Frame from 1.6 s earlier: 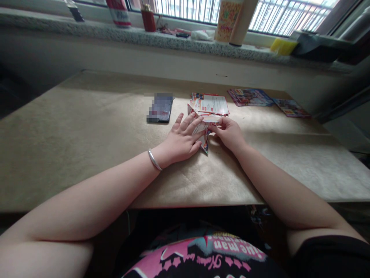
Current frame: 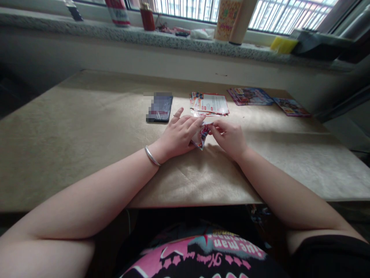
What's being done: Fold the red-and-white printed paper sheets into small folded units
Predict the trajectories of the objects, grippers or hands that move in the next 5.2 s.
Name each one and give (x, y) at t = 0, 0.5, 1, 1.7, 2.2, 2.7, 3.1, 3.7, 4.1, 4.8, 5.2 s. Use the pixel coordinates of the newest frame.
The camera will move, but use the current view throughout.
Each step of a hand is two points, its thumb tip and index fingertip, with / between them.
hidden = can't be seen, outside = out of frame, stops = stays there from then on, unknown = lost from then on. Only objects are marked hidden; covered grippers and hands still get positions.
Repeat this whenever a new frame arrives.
folded red-and-white printed paper sheet: (201, 134) (197, 130) (197, 130) (199, 127) (199, 127) (199, 127) (199, 129) (201, 127) stops
left hand: (197, 141)/(208, 117) (197, 133)/(199, 121) (204, 137)/(202, 124) (201, 129)/(200, 128) (201, 128)/(198, 128) (200, 128)/(197, 129) (202, 131)/(199, 131) (201, 130)/(197, 131) (203, 132)/(198, 134) (202, 131)/(194, 133) (201, 130)/(194, 133)
right hand: (209, 127)/(209, 131) (206, 138)/(197, 127) (203, 134)/(199, 129) (206, 129)/(206, 126) (208, 128)/(207, 128) (210, 128)/(209, 128) (207, 129)/(207, 133) (206, 131)/(206, 134) (205, 133)/(205, 135) (210, 131)/(209, 133) (209, 130)/(209, 133)

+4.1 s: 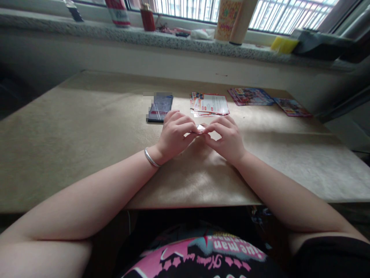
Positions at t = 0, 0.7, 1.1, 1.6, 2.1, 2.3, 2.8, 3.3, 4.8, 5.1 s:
folded red-and-white printed paper sheet: (201, 129) (201, 127) (202, 126) (200, 121) (205, 123) (202, 123) (201, 122) (202, 123) (200, 131) (203, 129)
left hand: (203, 133)/(198, 135) (202, 131)/(194, 134) (201, 131)/(194, 134) (194, 127)/(193, 129) (200, 135)/(200, 129) (198, 132)/(187, 104) (193, 125)/(193, 118) (197, 124)/(195, 124) (202, 129)/(197, 130) (206, 124)/(199, 124)
right hand: (205, 133)/(205, 136) (211, 131)/(209, 134) (209, 131)/(209, 134) (209, 123)/(211, 133) (210, 121)/(212, 126) (210, 120)/(213, 126) (209, 124)/(211, 129) (203, 131)/(203, 130) (203, 128)/(204, 128) (202, 122)/(205, 125)

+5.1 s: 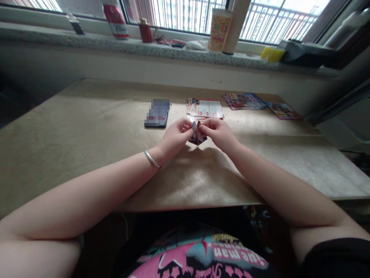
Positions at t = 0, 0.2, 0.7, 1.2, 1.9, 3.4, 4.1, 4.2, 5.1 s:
folded red-and-white printed paper sheet: (198, 134) (198, 132) (198, 132) (198, 134) (196, 137) (199, 126) (199, 127) (198, 127) (197, 134)
left hand: (201, 129)/(194, 129) (200, 126)/(194, 122) (201, 126)/(196, 126) (200, 128)/(197, 130) (202, 128)/(199, 129) (199, 138)/(199, 129) (196, 141)/(197, 131) (195, 139)/(197, 131) (201, 129)/(194, 126)
right hand: (196, 127)/(200, 130) (198, 123)/(202, 126) (200, 127)/(203, 127) (200, 130)/(201, 132) (199, 128)/(201, 133) (197, 136)/(201, 131) (199, 140)/(198, 131) (199, 140)/(197, 131) (194, 135)/(200, 135)

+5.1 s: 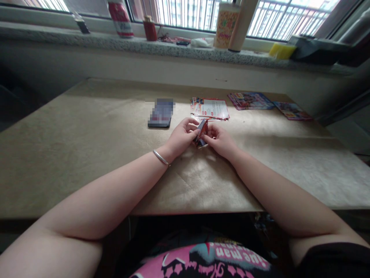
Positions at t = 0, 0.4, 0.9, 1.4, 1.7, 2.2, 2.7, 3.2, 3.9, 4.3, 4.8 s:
left hand: (206, 130)/(199, 126) (208, 133)/(199, 131) (205, 134)/(200, 130) (199, 137)/(203, 130) (200, 138)/(203, 128) (200, 142)/(205, 131) (202, 139)/(205, 129) (203, 137)/(204, 128) (204, 148)/(203, 129) (196, 137)/(199, 126) (191, 142)/(197, 137)
right hand: (199, 136)/(205, 136) (204, 130)/(206, 134) (203, 133)/(206, 135) (203, 136)/(205, 131) (205, 135)/(206, 130) (201, 143)/(204, 135) (200, 146)/(205, 136) (200, 148)/(204, 136) (204, 139)/(205, 136) (205, 141)/(201, 138) (205, 144)/(196, 134)

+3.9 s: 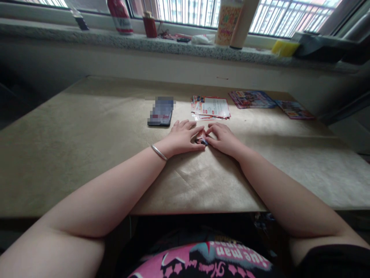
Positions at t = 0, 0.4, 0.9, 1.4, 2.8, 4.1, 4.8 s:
left hand: (205, 147)/(203, 128) (196, 136)/(199, 125) (192, 141)/(198, 136) (193, 139)/(198, 137) (192, 144)/(199, 139) (198, 147)/(207, 141) (196, 137)/(198, 137)
right hand: (205, 138)/(206, 135) (206, 140)/(202, 137) (205, 143)/(197, 133) (205, 144)/(196, 131) (210, 141)/(201, 132) (210, 138)/(207, 134) (207, 146)/(204, 141)

